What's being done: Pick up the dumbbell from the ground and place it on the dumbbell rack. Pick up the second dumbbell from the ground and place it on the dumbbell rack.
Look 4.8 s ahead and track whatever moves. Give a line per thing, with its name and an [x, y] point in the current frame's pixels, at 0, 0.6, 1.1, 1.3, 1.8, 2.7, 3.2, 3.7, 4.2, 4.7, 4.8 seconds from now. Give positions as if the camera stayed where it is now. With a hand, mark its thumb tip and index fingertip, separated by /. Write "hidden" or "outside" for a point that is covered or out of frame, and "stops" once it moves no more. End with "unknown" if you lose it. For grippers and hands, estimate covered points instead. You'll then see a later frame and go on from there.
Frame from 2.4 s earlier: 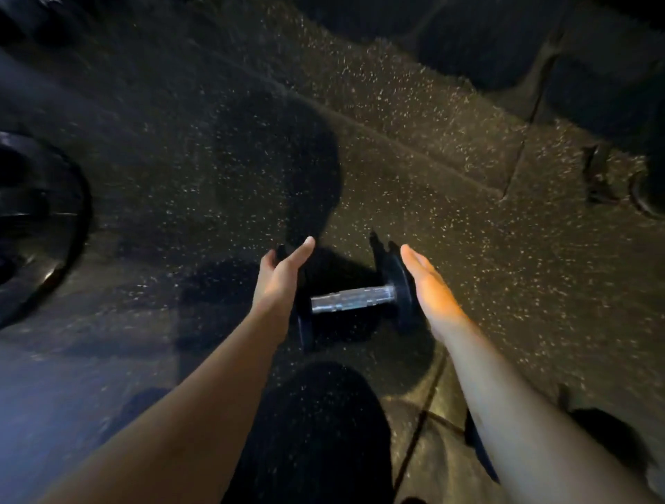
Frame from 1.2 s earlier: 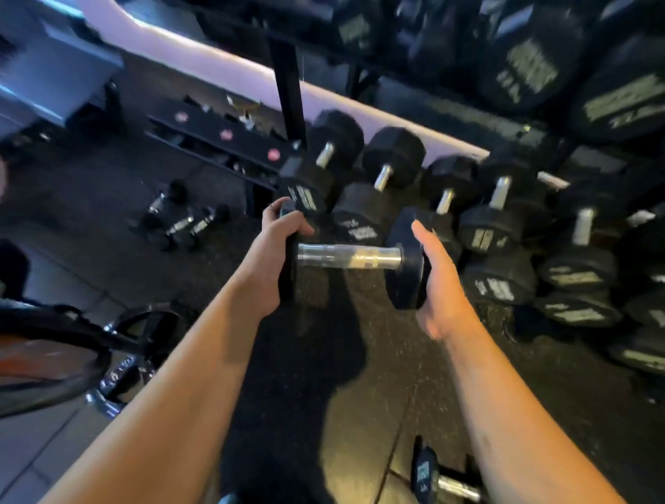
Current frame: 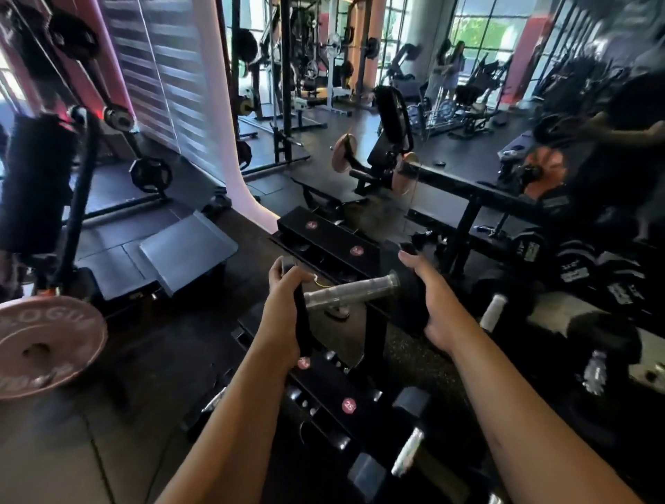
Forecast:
thin-headed black dumbbell: [351, 293] [343, 213] [316, 202] [313, 209] stops
left hand: [313, 278]/[306, 259] [320, 214]/[309, 211] [301, 204]/[286, 203] [299, 211]/[285, 211] [298, 213]/[283, 211] [317, 183]/[313, 183] [497, 234]/[506, 239] outside unknown
right hand: [397, 253]/[383, 257] [365, 184]/[358, 187] [329, 181]/[324, 185] [325, 188]/[320, 190] [323, 194]/[316, 195] [351, 169]/[344, 174] [558, 264]/[539, 260] outside unknown

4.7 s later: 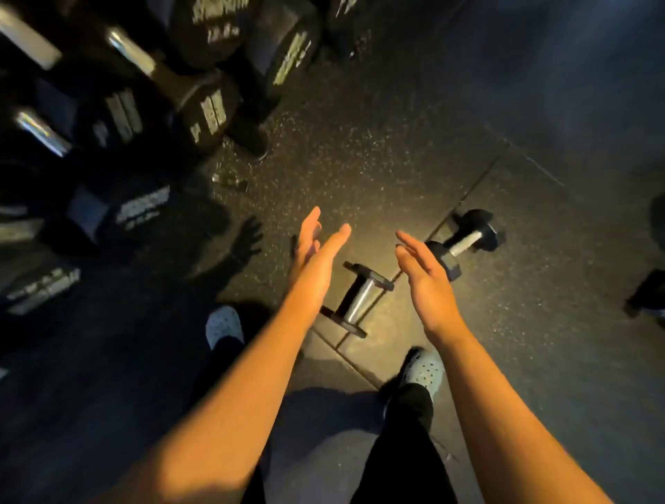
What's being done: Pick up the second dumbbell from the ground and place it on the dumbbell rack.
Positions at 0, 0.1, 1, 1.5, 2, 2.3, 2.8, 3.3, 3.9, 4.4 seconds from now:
thin-headed black dumbbell: [359, 299] [359, 299] [361, 299] [341, 288] outside hidden hidden hidden hidden hidden
left hand: [347, 226]/[320, 203] [354, 237]/[325, 223] [339, 312]/[334, 312] [314, 301]/[310, 295] outside unknown
right hand: [400, 246]/[397, 228] [399, 253]/[394, 238] [364, 280]/[363, 280] [356, 259]/[348, 246] outside unknown

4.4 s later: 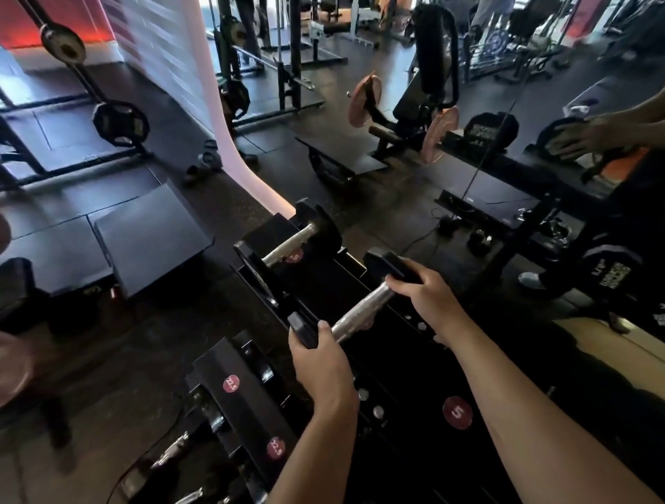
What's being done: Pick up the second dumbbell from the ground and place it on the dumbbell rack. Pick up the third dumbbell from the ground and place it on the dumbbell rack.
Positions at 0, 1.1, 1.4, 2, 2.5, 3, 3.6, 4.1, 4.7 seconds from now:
left hand: [320, 320]/[292, 323] [331, 305]/[293, 322] [356, 306]/[305, 311] unknown
right hand: [388, 278]/[380, 270] [395, 268]/[391, 262] [454, 266]/[437, 259] unknown

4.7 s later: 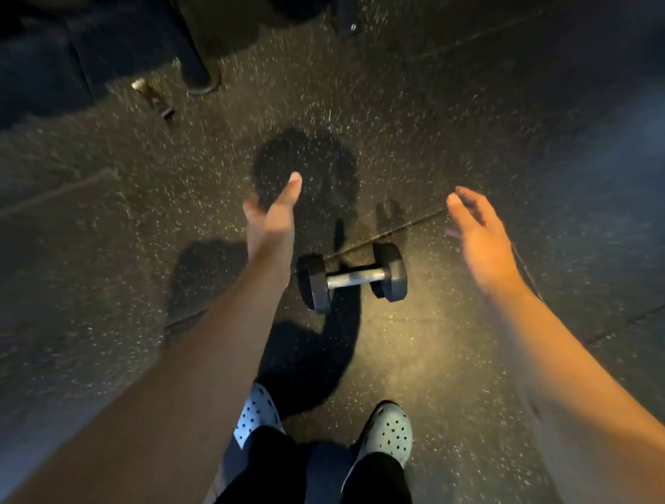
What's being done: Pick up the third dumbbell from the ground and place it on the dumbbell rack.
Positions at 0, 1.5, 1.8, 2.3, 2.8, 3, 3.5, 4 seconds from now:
thick-headed black dumbbell: [354, 277] outside hidden hidden hidden hidden hidden hidden
left hand: [297, 175]/[264, 194] outside unknown
right hand: [451, 197]/[453, 188] [124, 23]/outside unknown

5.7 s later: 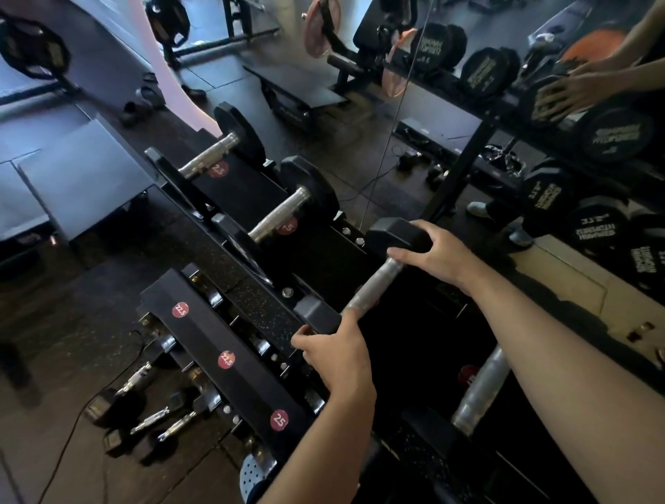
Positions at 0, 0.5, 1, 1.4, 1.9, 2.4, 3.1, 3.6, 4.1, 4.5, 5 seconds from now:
left hand: [349, 304]/[313, 321] [269, 249]/[230, 278] [131, 148]/[122, 189] [145, 134]/[164, 166] [158, 153]/[173, 177] [161, 163]/[186, 192] [233, 205]/[248, 233] [215, 200]/[244, 232] [263, 246]/[274, 272] [327, 276]/[311, 302] [323, 287]/[298, 299]
right hand: [388, 252]/[396, 232] [342, 205]/[349, 180] [220, 104]/[240, 89] [215, 99]/[219, 103] [213, 105]/[220, 103] [247, 109]/[254, 107] [283, 153]/[284, 154] [286, 152]/[289, 154] [359, 193]/[362, 185] [382, 233]/[396, 210] [397, 235]/[400, 223]

